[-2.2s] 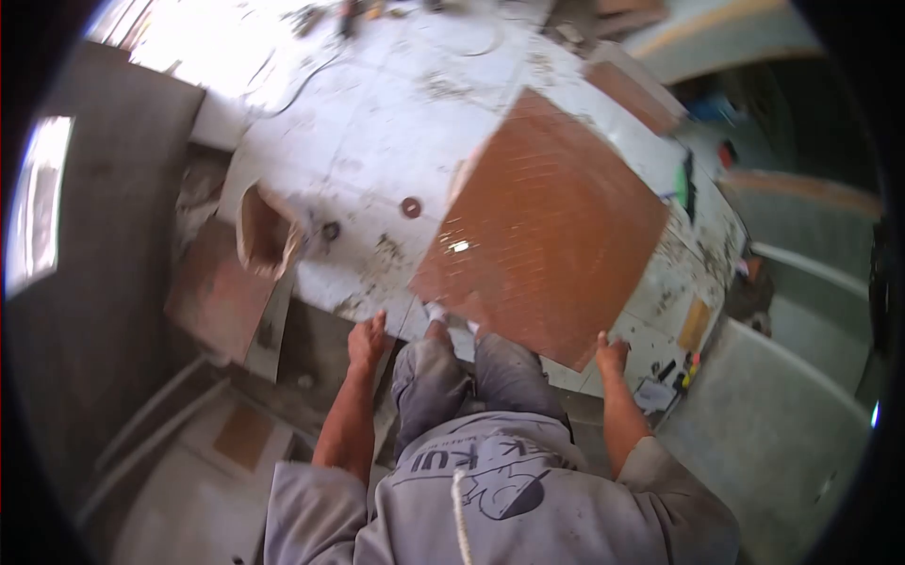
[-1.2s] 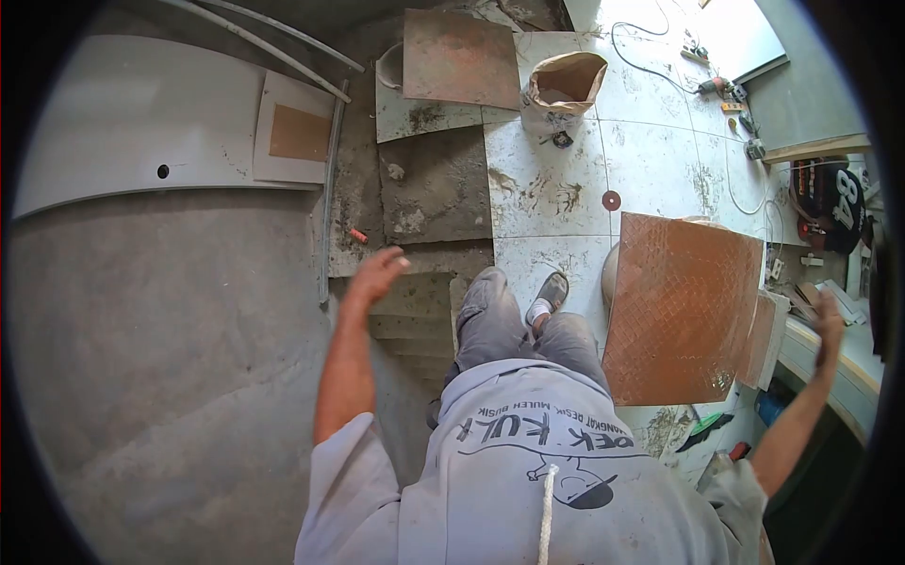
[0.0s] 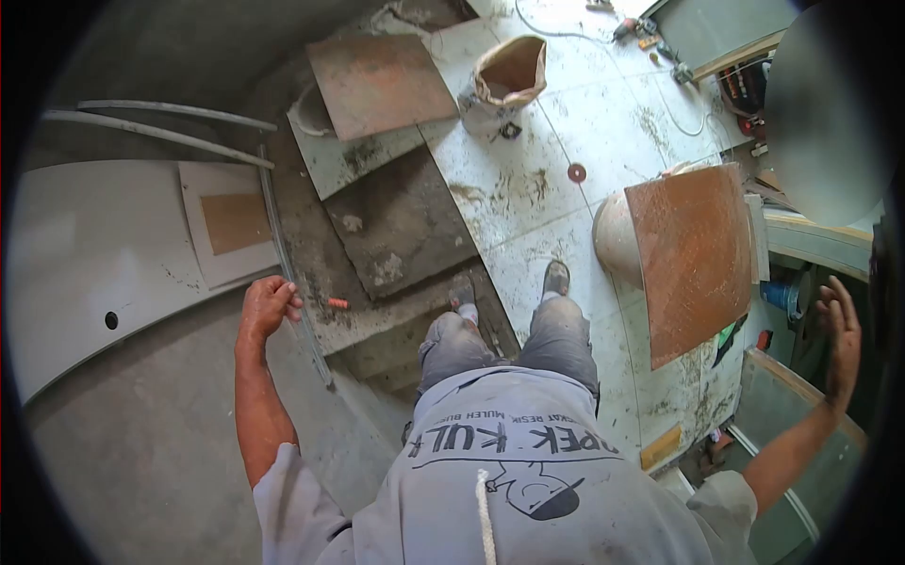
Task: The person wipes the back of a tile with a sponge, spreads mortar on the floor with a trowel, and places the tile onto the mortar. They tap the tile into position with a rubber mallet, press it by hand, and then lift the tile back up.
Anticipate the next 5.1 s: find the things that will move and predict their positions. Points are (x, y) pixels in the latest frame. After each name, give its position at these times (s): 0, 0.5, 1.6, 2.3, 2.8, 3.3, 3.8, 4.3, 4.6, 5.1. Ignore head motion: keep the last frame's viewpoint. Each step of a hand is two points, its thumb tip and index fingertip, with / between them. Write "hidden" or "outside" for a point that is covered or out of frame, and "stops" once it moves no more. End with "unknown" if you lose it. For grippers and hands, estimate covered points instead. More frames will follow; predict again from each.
left hand: (288, 287)/(290, 287) (343, 354)/(358, 356) (355, 355)/(350, 354) (356, 343)/(358, 342) (340, 315)/(344, 314) (352, 307)/(356, 313) (302, 135)/(305, 147) (336, 246)/(340, 248) (207, 190)/(213, 199) (229, 214)/(234, 224)
right hand: (837, 306)/(833, 283) (629, 437)/(629, 433) (631, 409)/(631, 411) (630, 395)/(629, 395) (656, 305)/(656, 306) (610, 151)/(613, 157) (580, 7)/(585, 14) outside/(429, 0) (314, 73)/(337, 68) (331, 97)/(349, 86)

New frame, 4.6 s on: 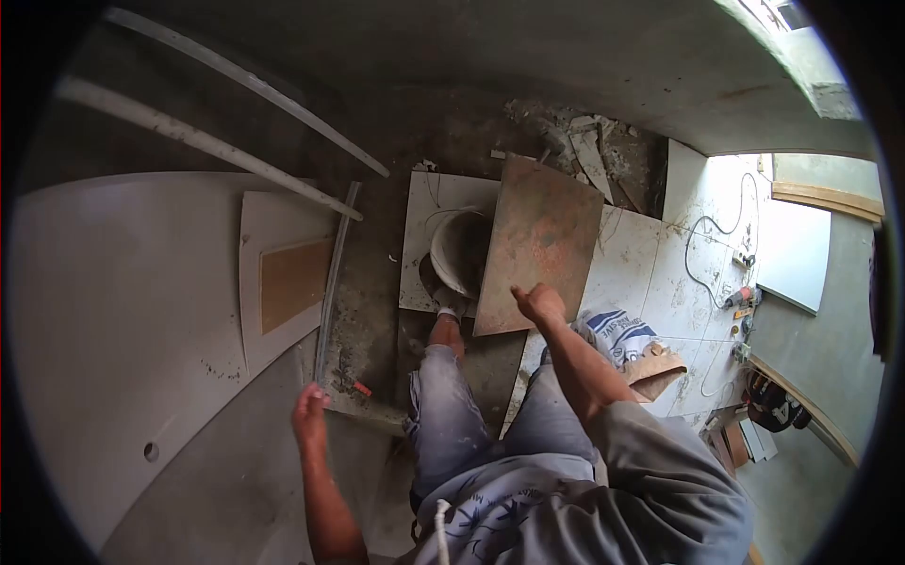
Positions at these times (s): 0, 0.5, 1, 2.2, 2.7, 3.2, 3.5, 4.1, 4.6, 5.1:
white tile with dusty brown back: (540, 247) (544, 246) (616, 273) (651, 223) (566, 114) (467, 89) (456, 80) (452, 70) (462, 70) (462, 70)
left hand: (321, 397)/(320, 391) (330, 395)/(329, 395) (338, 363)/(337, 360) (428, 321)/(420, 320) (449, 403)/(451, 400) (429, 419)/(429, 418) (424, 403)/(426, 402) (380, 403)/(386, 402) (361, 438)/(362, 429) (627, 464)/(630, 458)
right hand: (517, 290)/(540, 294) (493, 260)/(519, 260) (623, 297)/(628, 304) (687, 234)/(691, 240) (608, 105)/(611, 101) (493, 70)/(496, 64) (486, 47)/(489, 41) (497, 45)/(497, 41) (543, 174)/(546, 173) (542, 143)/(543, 145)

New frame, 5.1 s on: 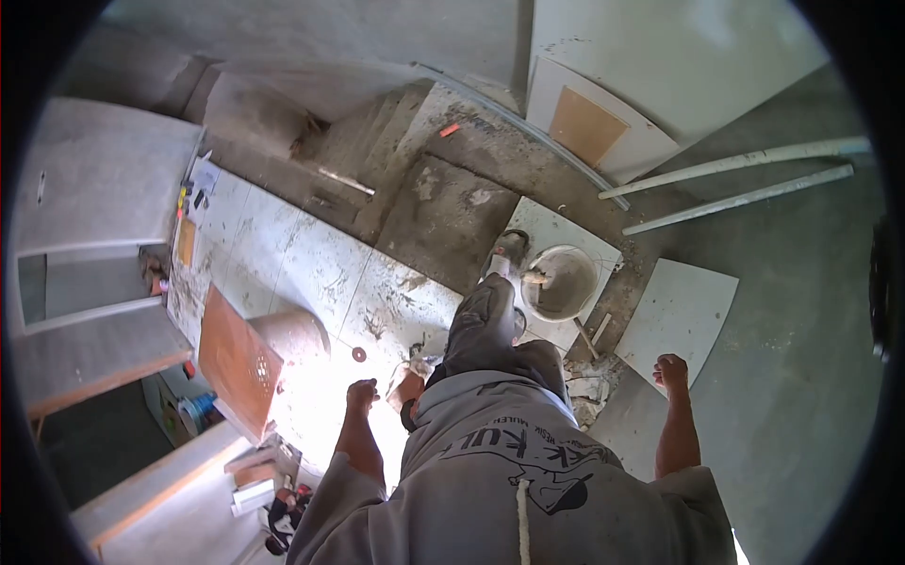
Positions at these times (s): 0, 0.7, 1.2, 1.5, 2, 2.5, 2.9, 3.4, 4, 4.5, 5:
large white tile with wet reddish-brown back: (238, 362) (238, 362) (238, 362) (238, 362) (238, 362) (238, 362) (236, 368) (237, 369) (257, 361) (240, 365) (230, 366)
left hand: (376, 378)/(376, 381) (336, 408)/(341, 408) (262, 342)/(267, 338) (229, 353)/(236, 353) (247, 383)/(255, 383) (282, 398)/(296, 398) (266, 394)/(280, 387) (262, 381)/(271, 382) (275, 271)/(285, 262) (270, 389)/(281, 388) (258, 386)/(264, 371)
right hand: (661, 359)/(658, 359) (585, 286)/(584, 287) (487, 302)/(487, 307) (415, 270)/(414, 275) (334, 172)/(338, 173) (218, 229)/(218, 224) (201, 324)/(208, 310) (206, 329)/(215, 314) (210, 328)/(213, 315) (206, 331)/(215, 321) (193, 338)/(201, 329)

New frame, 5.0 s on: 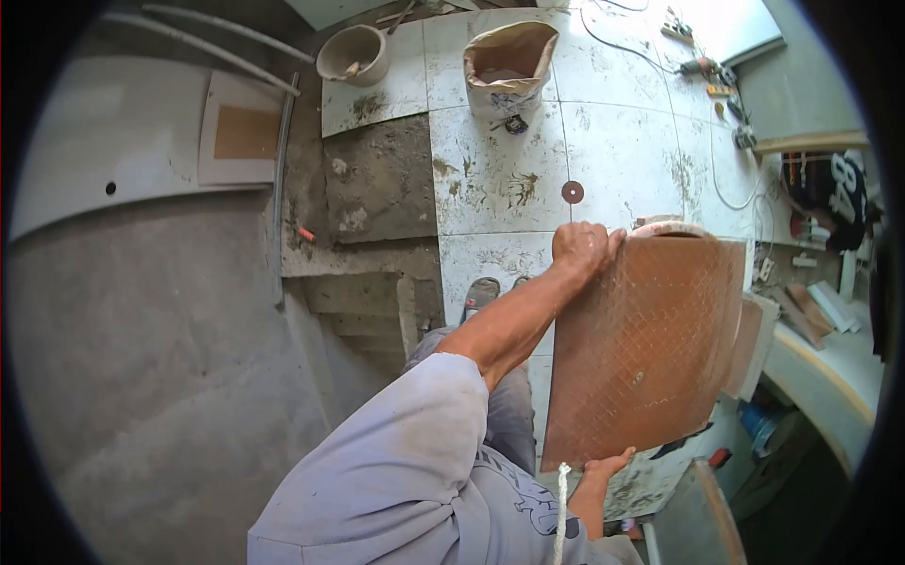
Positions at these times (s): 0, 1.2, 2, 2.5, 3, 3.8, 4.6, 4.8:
large white tile with wet reddish-brown back: (648, 346) (393, 342) (373, 239) (306, 249) (264, 249) (268, 227) (236, 211) (229, 203)
left hand: (621, 234)/(595, 245) (308, 404)/(320, 416) (263, 294)/(269, 310) (236, 284)/(243, 298) (228, 299)/(233, 317) (215, 261)/(218, 278) (221, 207)/(220, 201) (219, 201)/(219, 202)
right hand: (636, 448)/(622, 438) (487, 294)/(510, 298) (485, 193)/(502, 195) (353, 203)/(372, 209) (266, 199)/(278, 197) (305, 173)/(307, 172) (248, 166)/(252, 168) (250, 153)/(267, 153)

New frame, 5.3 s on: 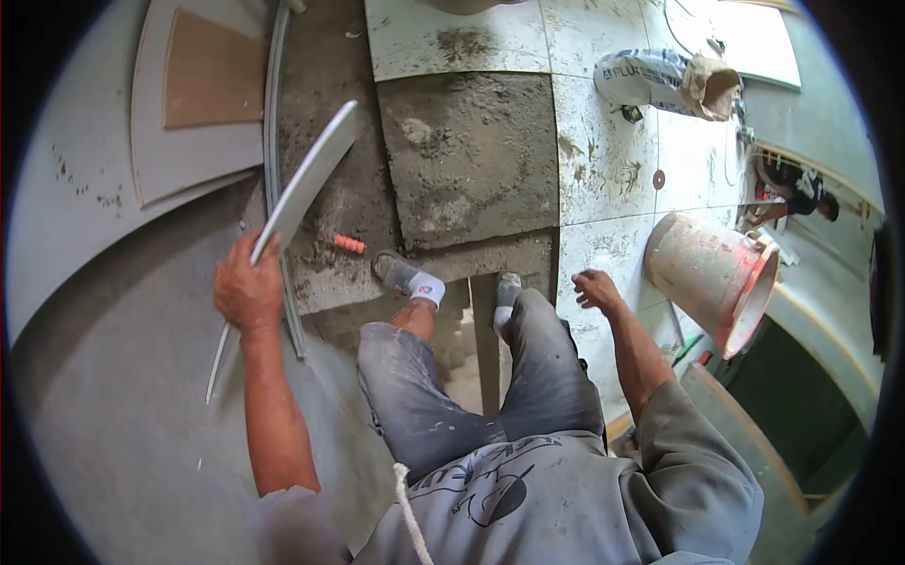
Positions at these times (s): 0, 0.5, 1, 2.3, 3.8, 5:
large white tile with wet reddish-brown back: (286, 226) (308, 203) (293, 203) (315, 202) (315, 203) (317, 218)
flat rectangular steel trowel: hidden hidden hidden (414, 187) (431, 200) (463, 210)
left hand: (275, 240)/(257, 236) (256, 220)/(220, 227) (241, 228)/(200, 238) (285, 231)/(244, 243) stops
right hand: (574, 278)/(575, 282) (535, 320)/(540, 325) (540, 321)/(544, 323) (420, 186)/(422, 187) (442, 203)/(444, 201) (474, 216)/(477, 211)

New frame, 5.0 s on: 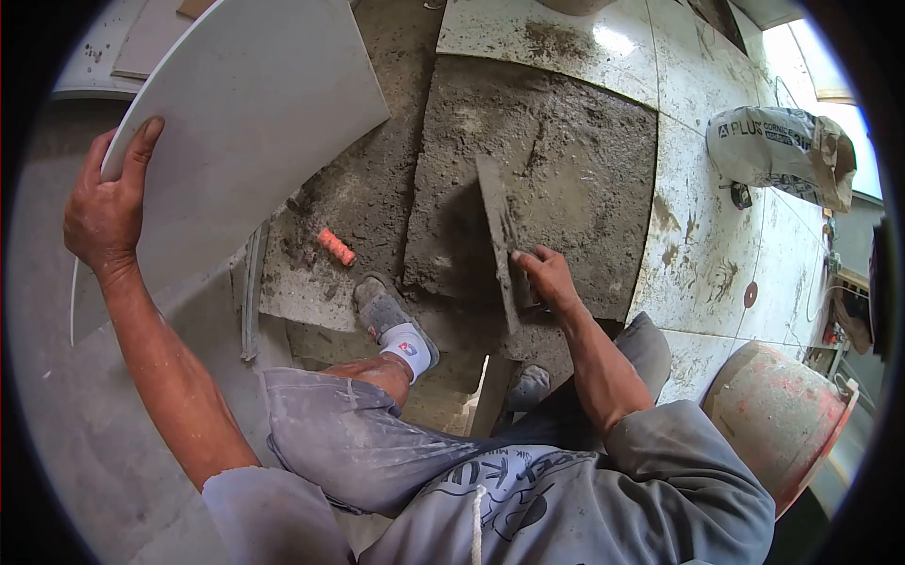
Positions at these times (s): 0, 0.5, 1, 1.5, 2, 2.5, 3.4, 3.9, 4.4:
large white tile with wet reddish-brown back: (233, 141) (238, 132) (244, 124) (240, 124) (246, 121) (249, 135) (247, 148) (258, 128) (240, 110)
flat rectangular steel trowel: (499, 246) (490, 240) (497, 194) (544, 180) (597, 167) (650, 227) (656, 282) (641, 169) (474, 141)
right hand: (514, 261)/(521, 261) (512, 242)/(521, 246) (514, 201)/(520, 215) (561, 194)/(561, 208) (609, 178)/(609, 193) (664, 243)/(667, 252) (658, 317)/(667, 317) (655, 185)/(650, 202) (490, 137)/(505, 162)

